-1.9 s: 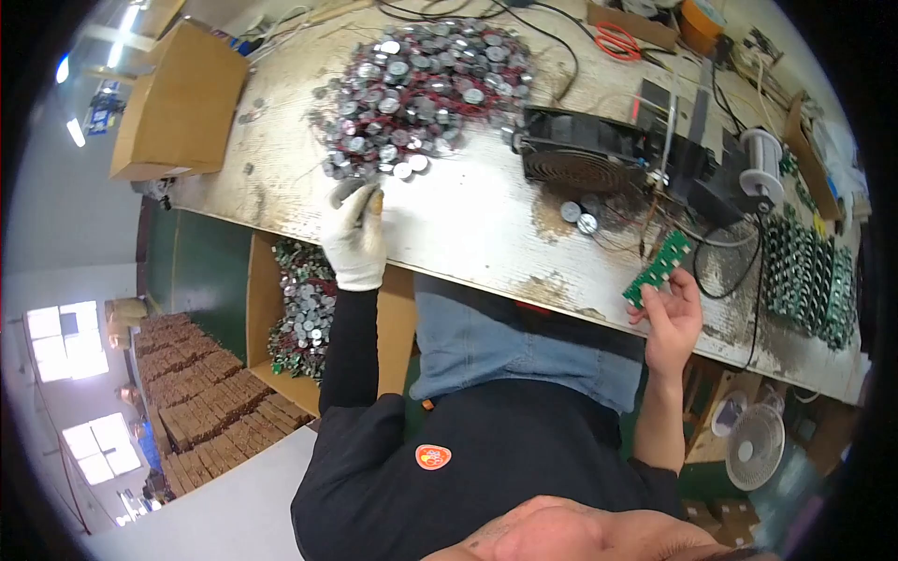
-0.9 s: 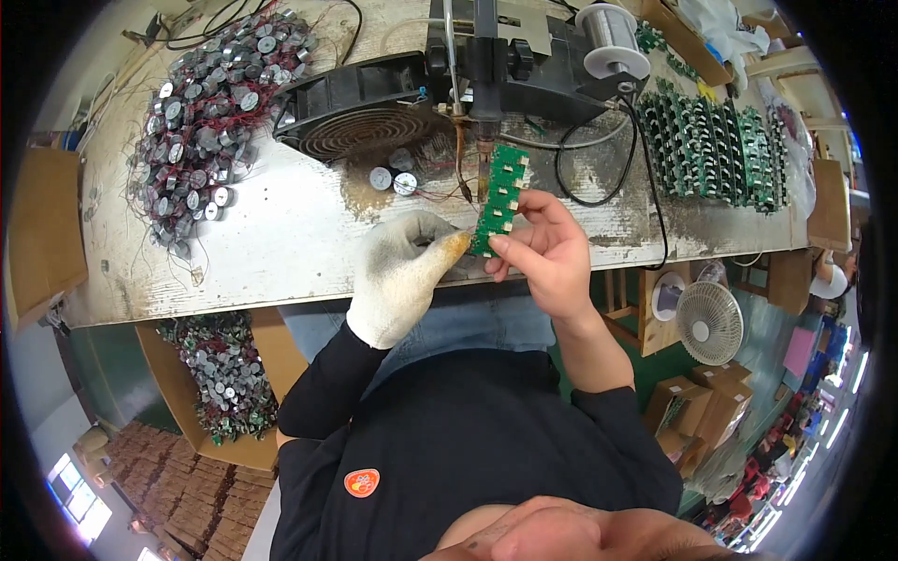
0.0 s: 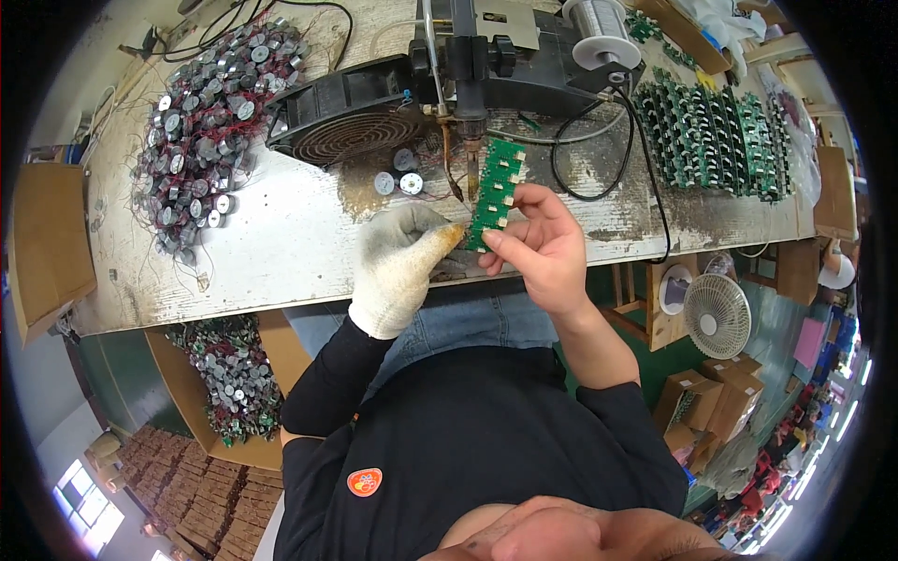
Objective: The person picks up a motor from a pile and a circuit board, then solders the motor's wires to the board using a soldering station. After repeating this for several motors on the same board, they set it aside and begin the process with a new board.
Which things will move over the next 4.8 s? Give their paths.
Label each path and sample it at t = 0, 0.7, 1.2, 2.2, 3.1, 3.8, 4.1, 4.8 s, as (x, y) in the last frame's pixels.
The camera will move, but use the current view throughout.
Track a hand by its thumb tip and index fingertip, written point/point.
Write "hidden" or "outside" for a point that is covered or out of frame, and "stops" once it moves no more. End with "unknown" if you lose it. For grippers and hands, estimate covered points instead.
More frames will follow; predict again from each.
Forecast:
green circuit board strip: (497, 195) (497, 194) (501, 199) (512, 181) (510, 182) (501, 188) (499, 184) (504, 173)
small silver motor with wires: hidden hidden hidden hidden (233, 270) (358, 234) hidden hidden
left hand: (448, 226)/(451, 233) (450, 216)/(454, 224) (452, 216)/(457, 229) (218, 249)/(202, 247) (243, 245)/(238, 246) (417, 240)/(427, 242) (448, 233)/(453, 235) (450, 223)/(457, 225)
right hand: (494, 236)/(504, 195) (492, 240)/(504, 194) (496, 241)/(507, 202) (509, 217)/(520, 181) (509, 222)/(518, 185) (502, 230)/(511, 188) (499, 229)/(507, 188) (504, 218)/(515, 175)

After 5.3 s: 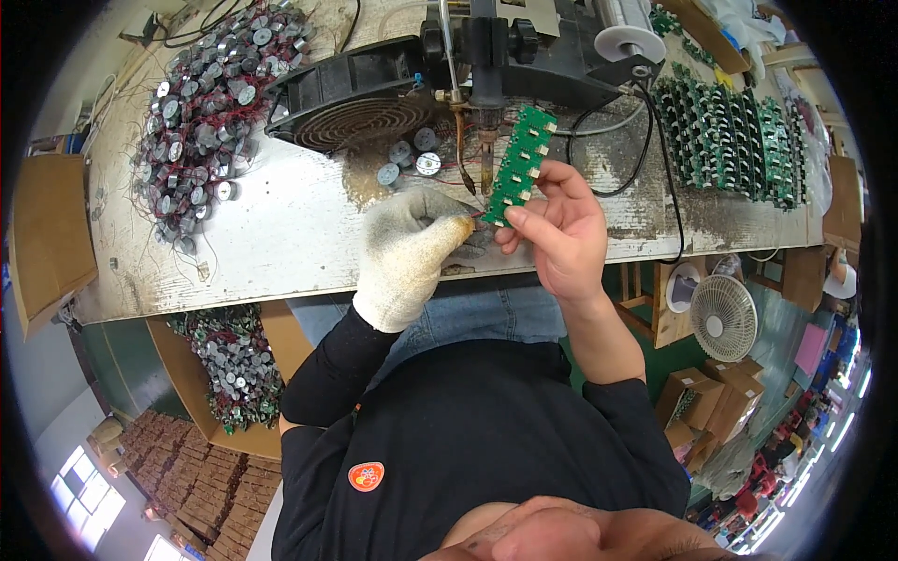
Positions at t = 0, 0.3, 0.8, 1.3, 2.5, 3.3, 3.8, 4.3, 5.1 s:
green circuit board strip: (519, 165) (519, 167) (521, 161) (519, 159) (518, 168) (521, 191) (482, 328) (270, 280) (230, 226)
bunch of small wired silver motors: (420, 151) (420, 151) (420, 151) (420, 151) (420, 151) (420, 151) (449, 240) (312, 288) (290, 245)
left hand: (461, 217)/(467, 217) (463, 219)/(468, 222) (466, 218)/(469, 219) (466, 214)/(469, 219) (458, 210)/(465, 215) (465, 250)/(450, 234) (466, 331)/(455, 316) (295, 293)/(281, 265) (234, 238)/(225, 207)
right hand: (517, 212)/(527, 169) (515, 215)/(525, 172) (517, 208)/(528, 166) (517, 208)/(527, 164) (513, 216)/(525, 174) (520, 237)/(530, 199) (533, 316)/(532, 273) (319, 250)/(316, 254) (309, 170)/(264, 193)

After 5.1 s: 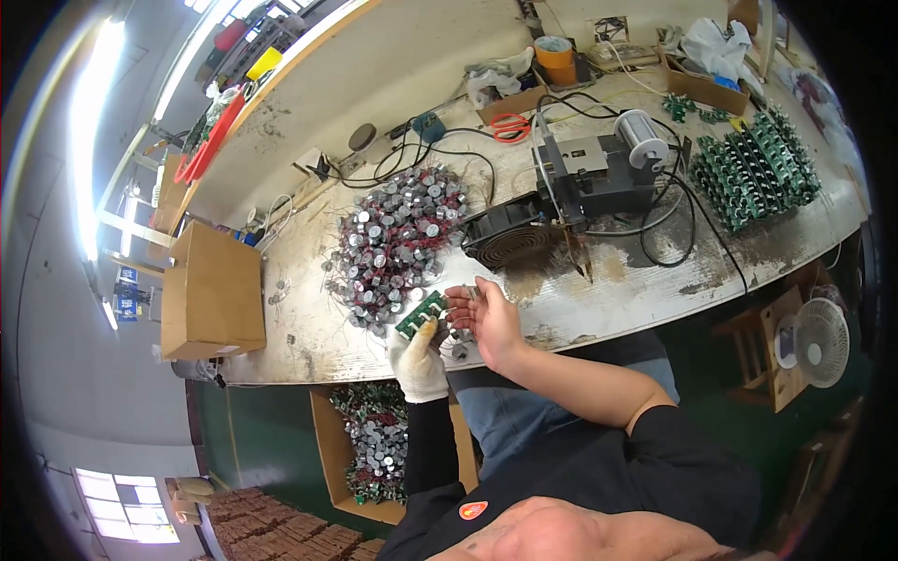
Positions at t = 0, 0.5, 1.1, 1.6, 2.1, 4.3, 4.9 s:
green circuit board strip: (422, 314) (436, 317) (427, 312) (424, 314) (413, 312) (361, 487) hidden
bunch of small wired silver motors: (460, 341) (459, 340) (445, 350) (445, 350) (437, 347) hidden hidden
left hand: (426, 321)/(418, 302) (433, 332)/(432, 308) (427, 325)/(419, 303) (427, 323)/(421, 306) (406, 321)/(414, 305) (359, 471)/(359, 464) (377, 331)/(359, 333)
right hand: (479, 282)/(448, 295) (449, 292)/(443, 302) (428, 293)/(432, 302) (426, 294)/(432, 305) (421, 285)/(425, 295) (506, 412)/(493, 398) (570, 402)/(562, 388)

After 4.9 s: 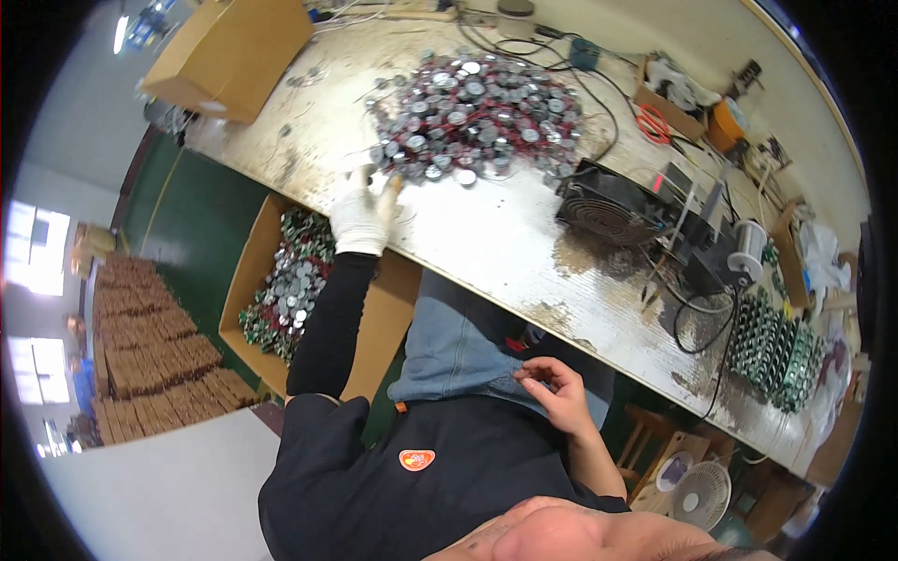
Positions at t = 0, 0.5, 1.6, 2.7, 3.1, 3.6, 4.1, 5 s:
green circuit board strip: hidden hidden (765, 363) (659, 336) (629, 358) (614, 346) stops
small silver motor with wires: hidden hidden (414, 207) (532, 264) (550, 270) hidden hidden hidden
left hand: (394, 181)/(373, 169) (399, 180)/(386, 169) (430, 210)/(420, 205) (568, 294)/(560, 290) (591, 306)/(584, 303) (609, 318)/(601, 321) (618, 312)/(609, 316) unknown
right hand: (525, 384)/(525, 366) (504, 386)/(502, 369) (762, 352)/(772, 351) (656, 352)/(669, 336) (629, 358)/(646, 332) (613, 351)/(632, 323) (621, 343)/(639, 320) (619, 346)/(638, 324)

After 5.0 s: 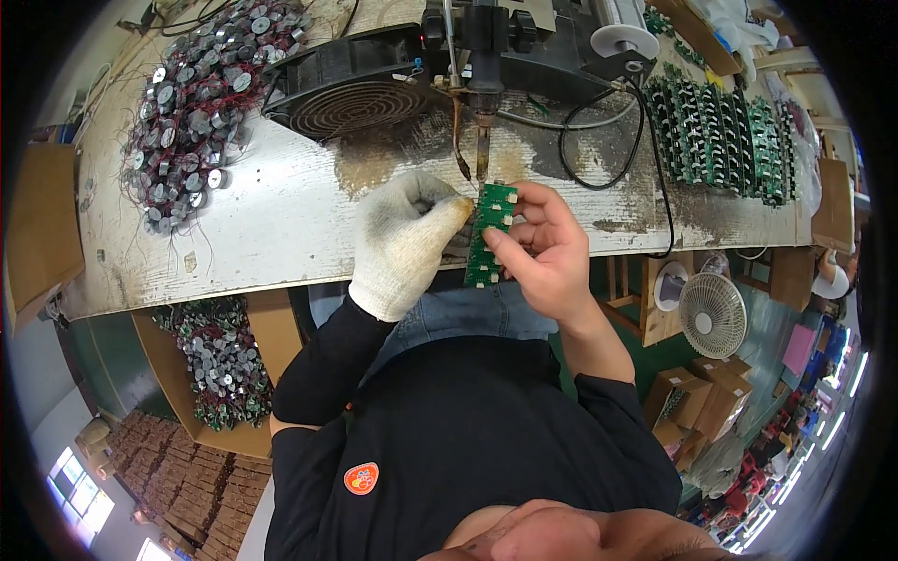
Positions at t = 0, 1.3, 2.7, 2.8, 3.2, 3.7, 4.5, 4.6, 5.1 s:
green circuit board strip: (490, 236) (486, 237) (514, 198) (513, 197) (514, 198) (514, 202) (505, 205) stops
small silver motor with wires: hidden hidden (224, 180) (226, 176) (250, 212) (271, 201) hidden hidden hidden
right hand: (492, 237)/(505, 193) (489, 241)/(502, 197) (512, 213)/(530, 161) (509, 214)/(526, 160) (512, 215)/(526, 161) (511, 218)/(526, 165) (505, 223)/(523, 165) stops

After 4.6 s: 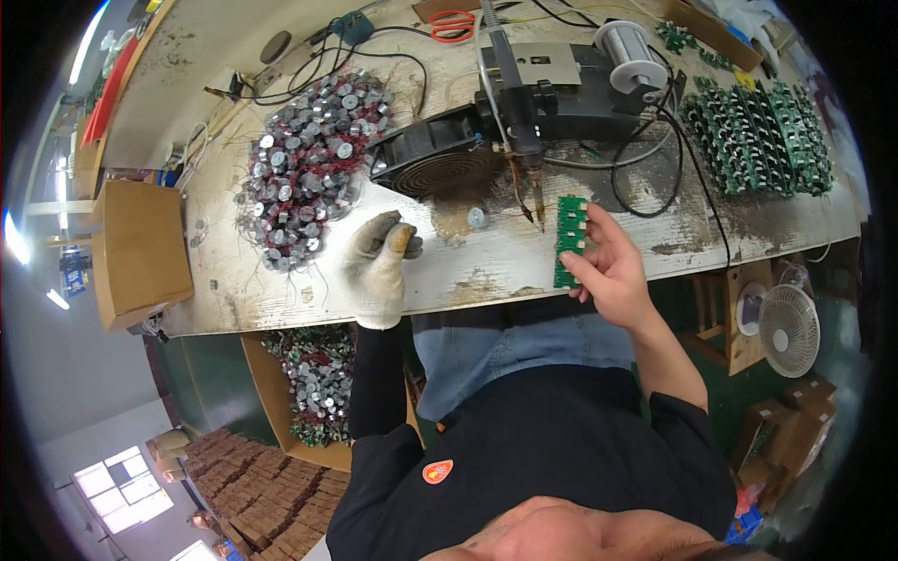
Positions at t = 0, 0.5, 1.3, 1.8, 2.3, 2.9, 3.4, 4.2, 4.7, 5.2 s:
green circuit board strip: (570, 241) (572, 241) (559, 250) (557, 250) (557, 250) (556, 255) (558, 255) (555, 254) (576, 228) (573, 225)
left hand: (401, 228)/(399, 218) (428, 224)/(420, 214) (527, 250)/(531, 252) (523, 238)/(531, 246) (525, 242)/(528, 248) (521, 246)/(522, 245) (527, 242)/(534, 245) (524, 243)/(528, 244) (403, 217)/(383, 207) (361, 221)/(345, 228)
right hand: (569, 258)/(581, 204) (570, 259)/(581, 205) (561, 275)/(572, 209) (557, 274)/(568, 210) (556, 276)/(568, 210) (557, 279)/(568, 218) (558, 279)/(568, 217) (555, 277)/(567, 215) (576, 248)/(589, 197) (574, 245)/(587, 193)

